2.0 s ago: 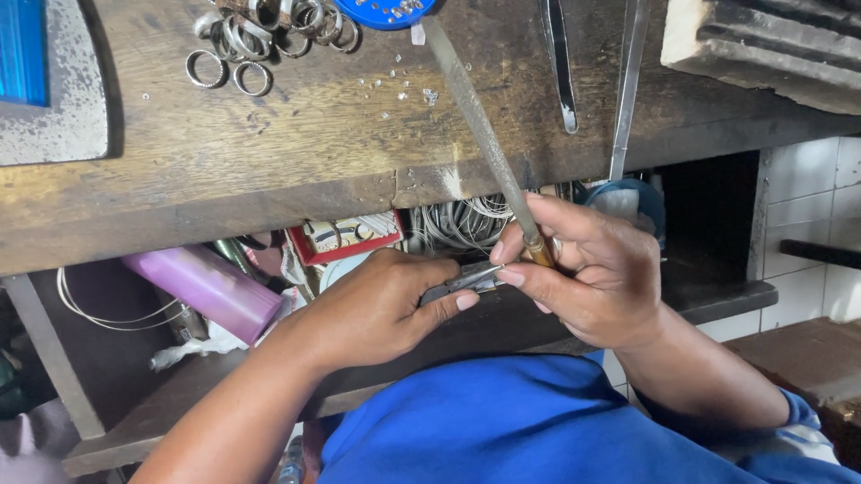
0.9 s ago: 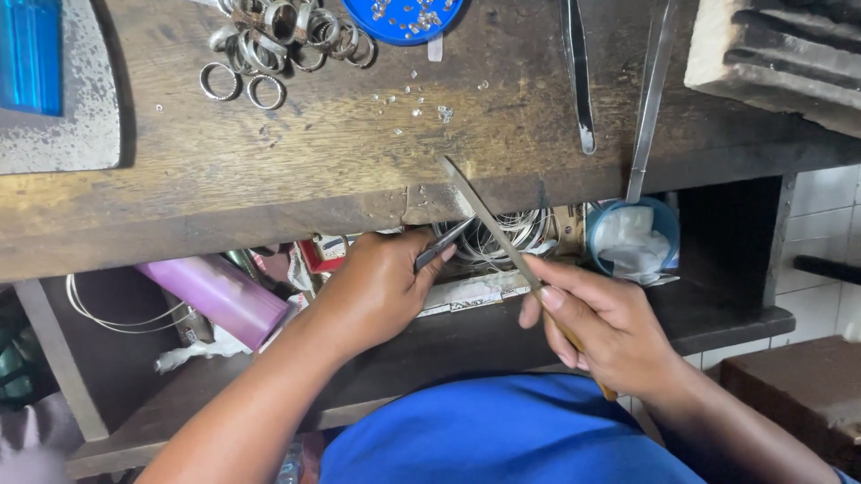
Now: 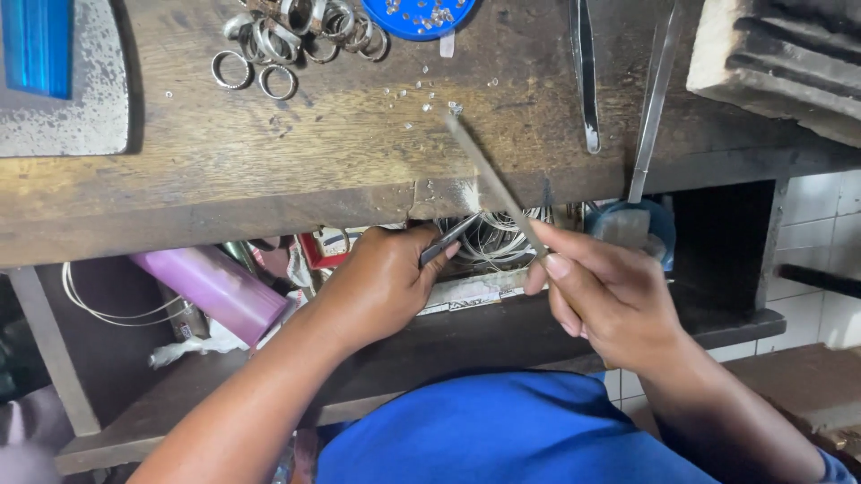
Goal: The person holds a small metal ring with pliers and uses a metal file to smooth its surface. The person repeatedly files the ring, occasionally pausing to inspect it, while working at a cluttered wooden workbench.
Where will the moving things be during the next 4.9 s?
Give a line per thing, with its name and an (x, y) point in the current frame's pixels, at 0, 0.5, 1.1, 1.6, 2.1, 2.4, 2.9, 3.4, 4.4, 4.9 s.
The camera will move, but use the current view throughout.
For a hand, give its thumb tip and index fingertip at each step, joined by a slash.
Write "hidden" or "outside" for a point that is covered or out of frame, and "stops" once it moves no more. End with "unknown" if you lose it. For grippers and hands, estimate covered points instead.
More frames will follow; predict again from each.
metal file with wooden handle: (530, 234) (540, 231) (518, 256) (519, 249) (530, 219) (562, 259) (549, 275) (549, 279) (556, 268) (564, 270)
dark metal pliers: (440, 245) (448, 280) (451, 301) (455, 298) (448, 268) (439, 244) stops
tiny metal ring: (476, 215) (499, 267) (508, 295) (507, 289) (498, 247) (479, 216) stops
left hand: (451, 249)/(432, 268) (447, 290)/(436, 291) (476, 317)/(438, 315) (477, 314)/(439, 312) (460, 280)/(439, 285) (454, 249)/(428, 263) (453, 248)/(435, 263) (453, 249)/(435, 264) (448, 252)/(433, 263) (447, 253)/(431, 269)
right hand: (556, 268)/(538, 221) (533, 286)/(549, 225) (510, 295)/(533, 242) (509, 291)/(534, 239) (519, 258)/(537, 200) (589, 282)/(564, 238) (569, 295)/(542, 254) (572, 304)/(548, 262) (580, 292)/(555, 250) (591, 293)/(562, 252)

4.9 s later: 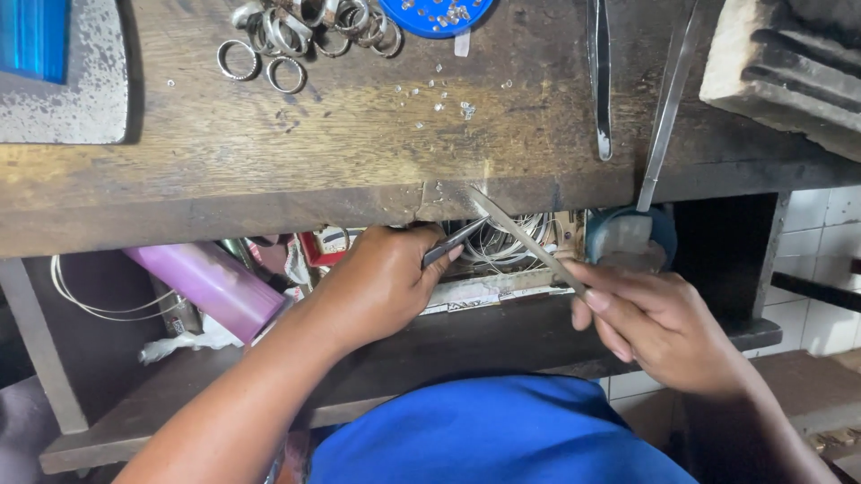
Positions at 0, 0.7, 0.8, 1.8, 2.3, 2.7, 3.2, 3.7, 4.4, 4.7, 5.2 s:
metal file with wooden handle: (568, 277) (607, 294) (590, 300) (515, 294) (511, 264) (562, 225) (551, 242) (556, 234) (541, 288) (519, 239) (514, 229)
dark metal pliers: (445, 246) (451, 251) (453, 252) (465, 251) (466, 249) (474, 292) (470, 305) (446, 251) (448, 249) (447, 249) (455, 289)
tiny metal ring: (486, 218) (483, 220) (484, 217) (484, 210) (486, 207) (526, 263) (520, 285) (480, 220) (484, 216) (484, 217) (507, 271)
left hand: (449, 257)/(431, 272) (463, 255)/(443, 277) (465, 257)/(450, 277) (478, 259)/(463, 292) (482, 260)/(467, 293) (482, 300)/(474, 305) (492, 316)/(459, 320) (457, 260)/(431, 281) (459, 254)/(442, 270) (457, 254)/(436, 278) (473, 305)/(449, 311)
right hand: (594, 301)/(566, 259) (627, 326)/(612, 274) (608, 326)/(592, 276) (523, 314)/(514, 259) (520, 287)/(512, 229) (540, 285)/(572, 210) (523, 288)/(559, 235) (564, 282)/(569, 218) (562, 315)/(539, 271) (544, 268)/(523, 223) (515, 275)/(522, 215)

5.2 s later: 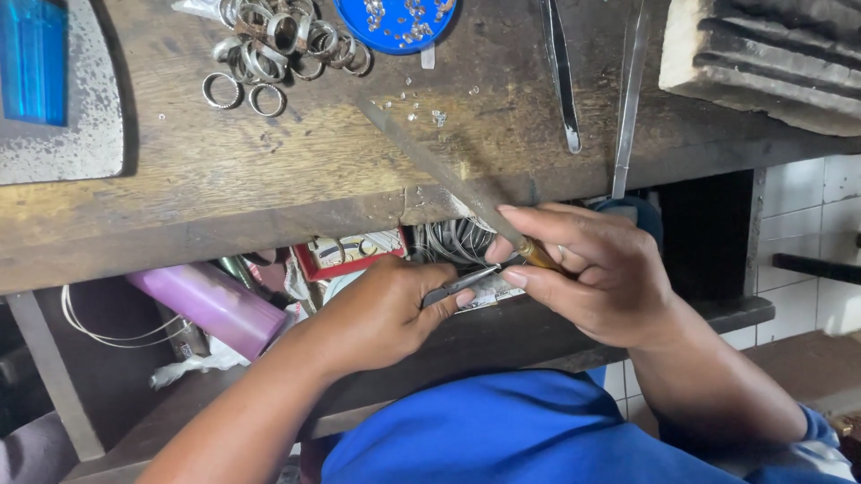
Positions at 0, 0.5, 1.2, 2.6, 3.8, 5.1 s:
metal file with wooden handle: (500, 225) (512, 228) (513, 214) (545, 274) (536, 216) (498, 235)
dark metal pliers: (451, 288) (453, 295) (453, 297) (433, 249) (440, 278) (446, 293)
tiny metal ring: (499, 266) (501, 276) (502, 278) (469, 219) (485, 259) (497, 278)
left hand: (469, 302)/(447, 310) (474, 309)/(448, 315) (474, 311)/(447, 315) (445, 252)/(433, 262) (460, 288)/(453, 288) (467, 305)/(435, 310)
right hand: (506, 269)/(506, 209) (499, 276)/(513, 215) (500, 284)/(509, 208) (565, 287)/(531, 250) (532, 268)/(533, 198) (497, 278)/(507, 219)

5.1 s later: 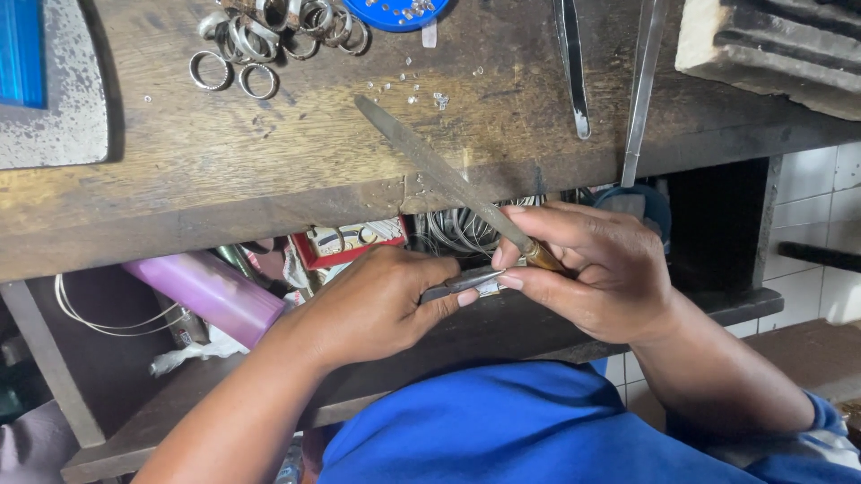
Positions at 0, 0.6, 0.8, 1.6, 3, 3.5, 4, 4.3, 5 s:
metal file with wooden handle: (506, 227) (538, 248) (556, 278) (534, 266) (547, 276) (499, 228) (560, 58) (533, 41) (553, 28)
dark metal pliers: (451, 286) (432, 241) (435, 239) (438, 239) (440, 241) (448, 288) (425, 273) (287, 251) (201, 226)
tiny metal ring: (503, 272) (470, 210) (473, 208) (475, 209) (477, 211) (489, 275) hidden hidden hidden
left hand: (472, 299)/(439, 304) (445, 245)/(429, 256) (448, 243)/(431, 256) (449, 239)/(432, 254) (440, 250)/(432, 257) (478, 299)/(446, 310) (456, 283)/(414, 304) (341, 221)/(342, 247) (269, 178)/(306, 233)
right hand: (504, 271)/(516, 211) (563, 278)/(539, 230) (582, 297)/(552, 258) (554, 284)/(525, 244) (575, 305)/(551, 266) (501, 278)/(502, 204) (528, 136)/(562, 14) (509, 107)/(543, 10) (518, 103)/outside

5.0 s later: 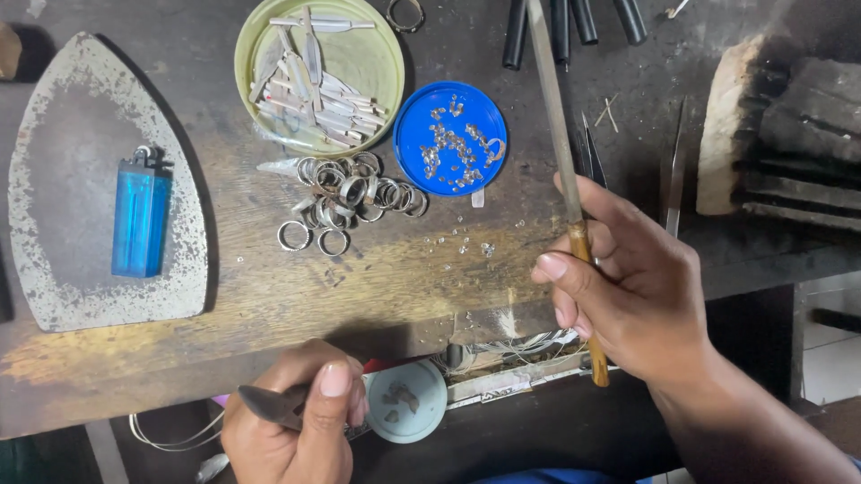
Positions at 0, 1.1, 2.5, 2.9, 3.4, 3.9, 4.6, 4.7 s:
metal file with wooden handle: (573, 204) (564, 203) (556, 197) (547, 197) (584, 203) (587, 206) (601, 203) (602, 205)
dark metal pliers: (276, 406) (280, 405) (281, 408) (278, 407) (473, 438) (496, 440) (379, 401) (375, 401)
left hand: (336, 361)/(361, 395) (346, 365)/(365, 387) (343, 367)/(363, 385) (341, 370)/(355, 383) (475, 414)/(454, 438) (512, 421)/(490, 460) (416, 373)/(412, 394) (418, 373)/(408, 400)
right hand: (545, 264)/(563, 176) (532, 265)/(570, 183) (530, 238)/(560, 173) (527, 239)/(564, 168) (567, 252)/(597, 177) (575, 260)/(613, 182) (587, 250)/(616, 175) (588, 248)/(609, 173)

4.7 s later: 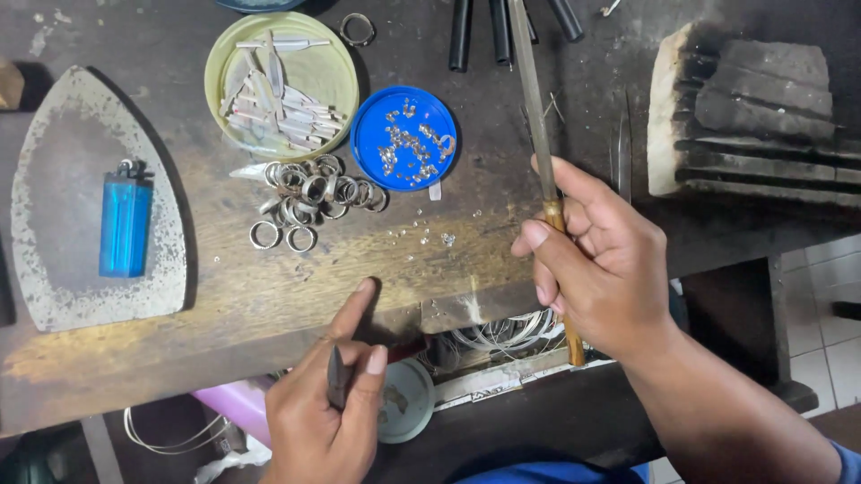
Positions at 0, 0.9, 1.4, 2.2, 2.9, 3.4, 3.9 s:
left hand: (376, 353)/(370, 381) (374, 350)/(368, 376) (368, 351)/(368, 372) (366, 356)/(372, 341) (362, 353)/(368, 346) (360, 352)/(370, 324) (364, 356)/(360, 377)
right hand: (532, 230)/(545, 158) (553, 229)/(545, 224) (472, 233)/(448, 225) (439, 220)/(410, 240) (412, 224)/(386, 229) (423, 249)/(418, 254) (415, 278)/(420, 272)

